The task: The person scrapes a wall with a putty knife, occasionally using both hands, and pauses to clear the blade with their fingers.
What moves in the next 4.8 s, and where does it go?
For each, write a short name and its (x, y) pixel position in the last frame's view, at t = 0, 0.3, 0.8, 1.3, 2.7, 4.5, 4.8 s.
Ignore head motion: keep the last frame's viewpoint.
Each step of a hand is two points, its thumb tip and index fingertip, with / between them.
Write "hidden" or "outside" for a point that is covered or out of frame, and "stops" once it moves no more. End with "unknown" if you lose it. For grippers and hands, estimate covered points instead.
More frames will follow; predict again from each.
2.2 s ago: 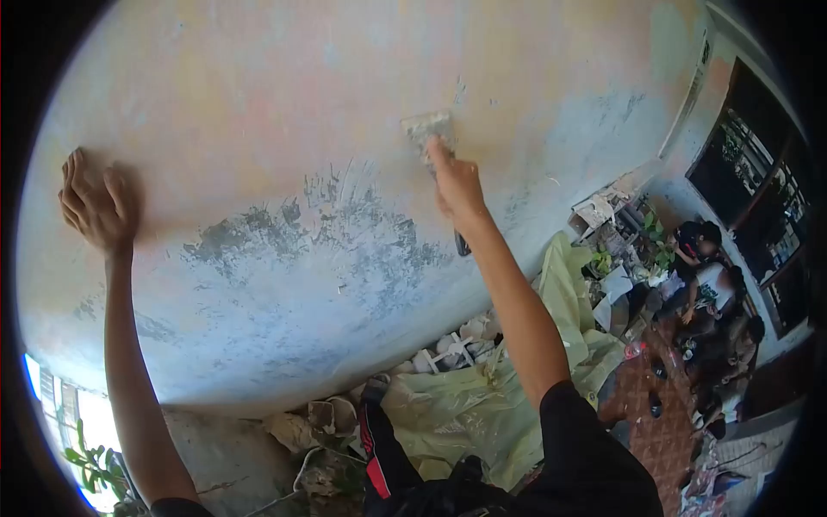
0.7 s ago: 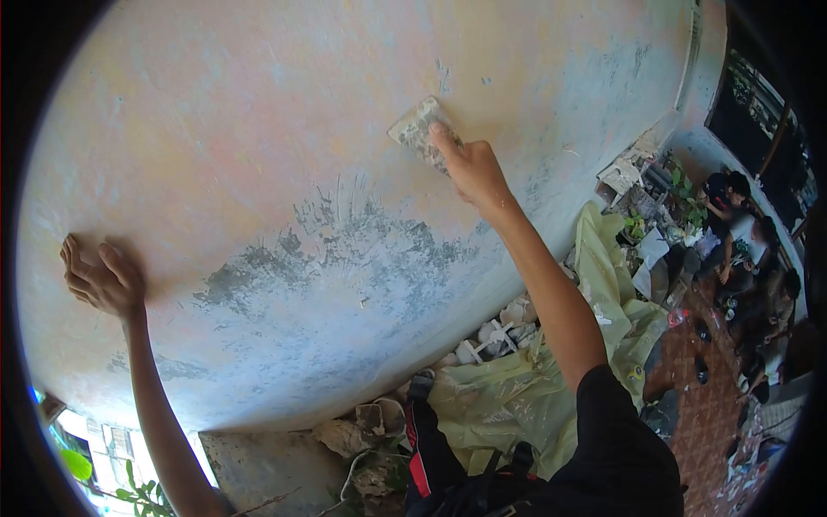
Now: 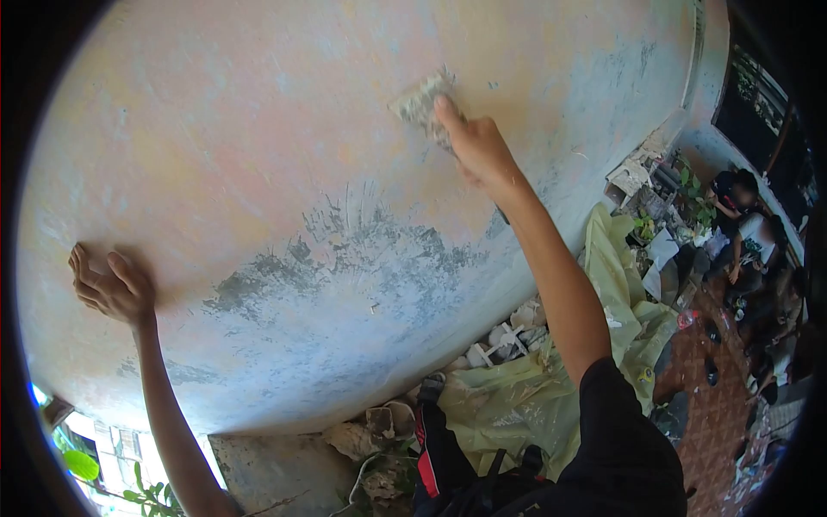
metal putty knife with dark handle: (437, 121) (442, 136) (448, 158) (444, 135) (441, 116) (594, 442) (585, 440)
right hand: (441, 109)/(437, 149) (448, 127)/(455, 171) (452, 137)/(472, 183) (450, 118)/(468, 167) (448, 98)/(478, 144) (586, 447)/(590, 437) (601, 481)/(604, 477)

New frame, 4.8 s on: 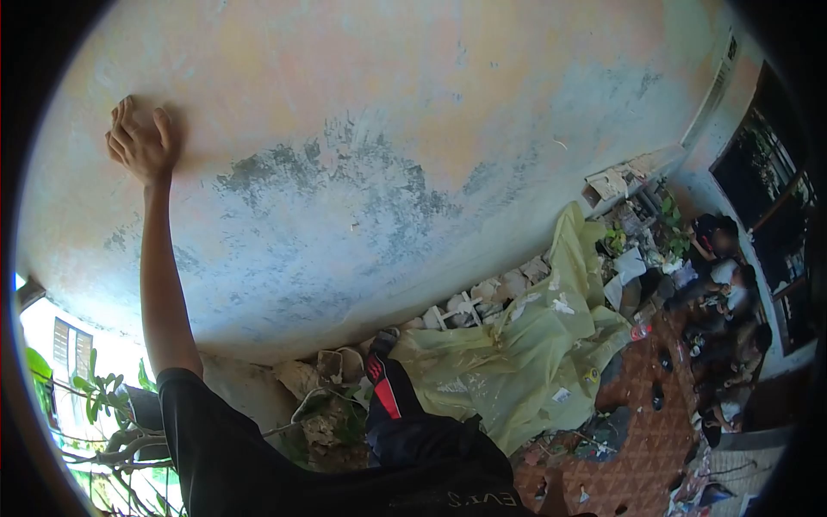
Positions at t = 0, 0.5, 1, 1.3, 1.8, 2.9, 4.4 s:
metal putty knife with dark handle: (524, 410) (509, 397) (491, 399) (466, 326) (454, 272) (368, 44) (380, 41)
right hand: (535, 458)/(538, 455) (506, 403)/(505, 405) (485, 410)/(483, 409) (473, 352)/(475, 331) (460, 173)/(466, 175) outside outside

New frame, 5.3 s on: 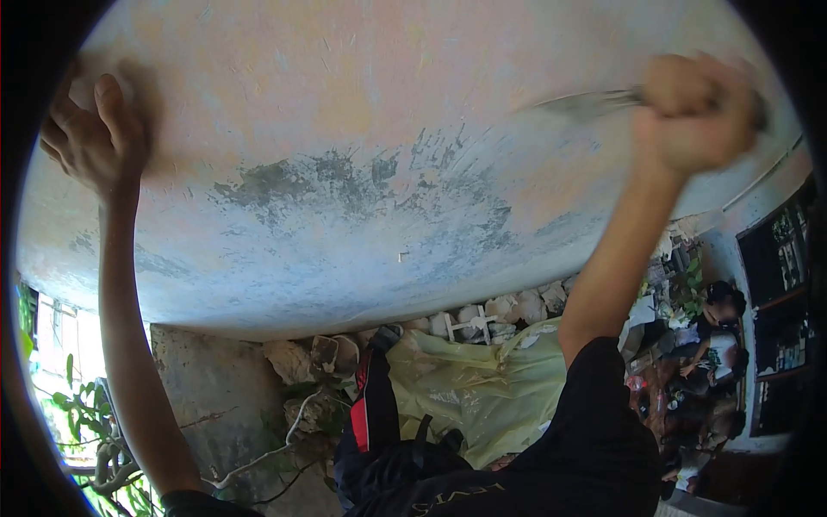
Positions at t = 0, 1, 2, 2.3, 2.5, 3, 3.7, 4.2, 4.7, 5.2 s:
metal putty knife with dark handle: (610, 101) (614, 97) (635, 128) (592, 323) (547, 432) (561, 500) (515, 450) (520, 430) (518, 300) (484, 221)
right hand: (713, 53)/(715, 118) (738, 78)/(729, 133) (759, 148)/(737, 178) (665, 324)/(644, 326) (543, 425)/(544, 425) (574, 495)/(571, 495) (482, 482)/(491, 460) (493, 482)/(489, 475) (533, 295)/(500, 296) (497, 216)/(463, 222)

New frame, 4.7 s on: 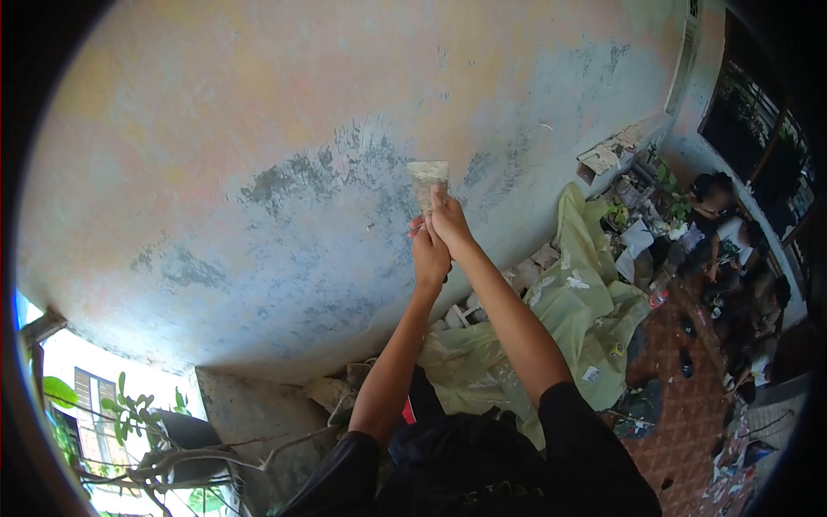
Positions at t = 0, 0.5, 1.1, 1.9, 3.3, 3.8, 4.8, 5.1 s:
metal putty knife with dark handle: (430, 199) (400, 172) (411, 148) (405, 147) (409, 139) (461, 95) (436, 134) (425, 141)
left hand: (431, 217)/(444, 235) (398, 194)/(400, 195) (406, 169)/(408, 176) (399, 168)/(399, 174) (405, 160)/(405, 170) (455, 109)/(452, 124) (439, 148)/(438, 159) (427, 156)/(427, 172)
right hand: (435, 189)/(423, 207) (407, 166)/(391, 181) (418, 146)/(401, 164) (413, 145)/(396, 159) (416, 138)/(400, 156) (463, 97)/(447, 108) (441, 125)/(426, 143) (432, 132)/(419, 151)

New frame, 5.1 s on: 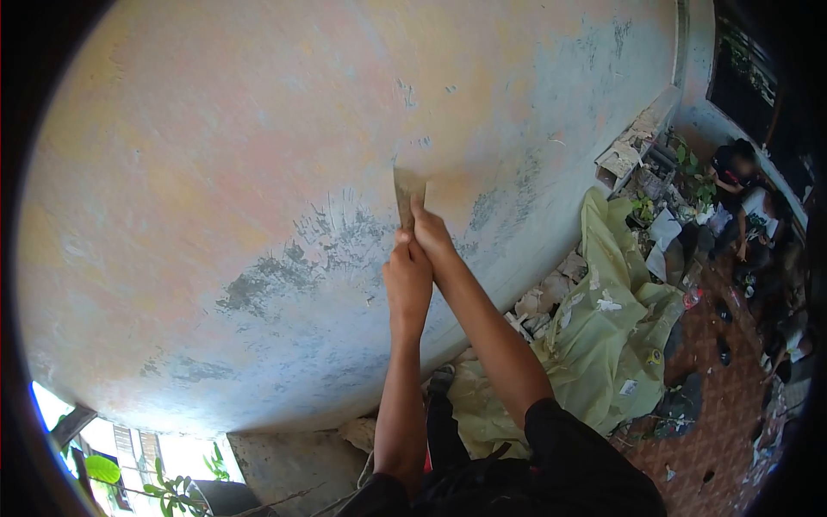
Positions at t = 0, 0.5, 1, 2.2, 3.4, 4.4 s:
metal putty knife with dark handle: (408, 207) (439, 149) (436, 120) (436, 175) (561, 417) (569, 417)
left hand: (411, 234)/(417, 247) (445, 177)/(449, 193) (437, 144)/(445, 163) (444, 198)/(457, 218) (557, 428)/(555, 437) (569, 416)/(580, 404)
right hand: (416, 191)/(404, 218) (443, 138)/(429, 168) (443, 103)/(430, 134) (437, 158)/(435, 190) (572, 412)/(558, 409) (596, 433)/(590, 438)

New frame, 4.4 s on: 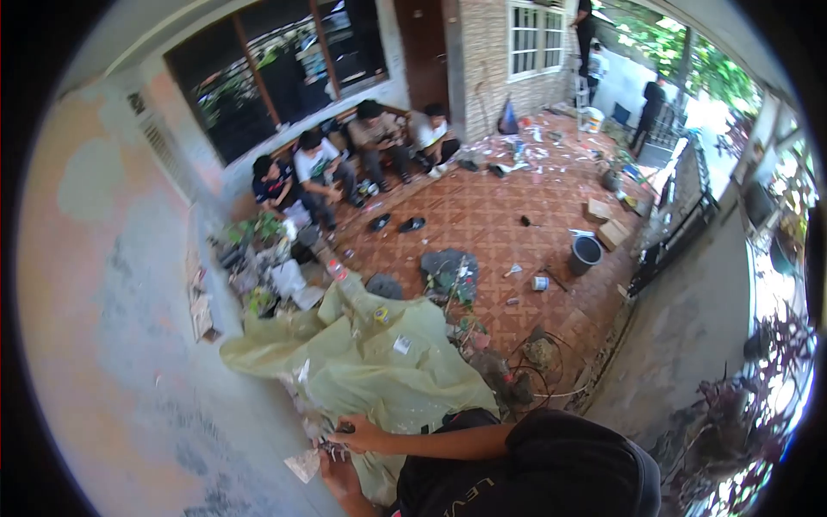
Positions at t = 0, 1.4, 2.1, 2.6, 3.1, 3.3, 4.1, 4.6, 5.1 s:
metal putty knife with dark handle: (317, 456) (328, 454) (312, 466) (232, 515) outside hidden hidden hidden hidden
left hand: (320, 454)/(318, 441) (320, 481)/(322, 480) outside unknown
right hand: (329, 436)/(341, 438) (325, 430)/(336, 432) (291, 438)/(296, 435) outside/(237, 516) unknown

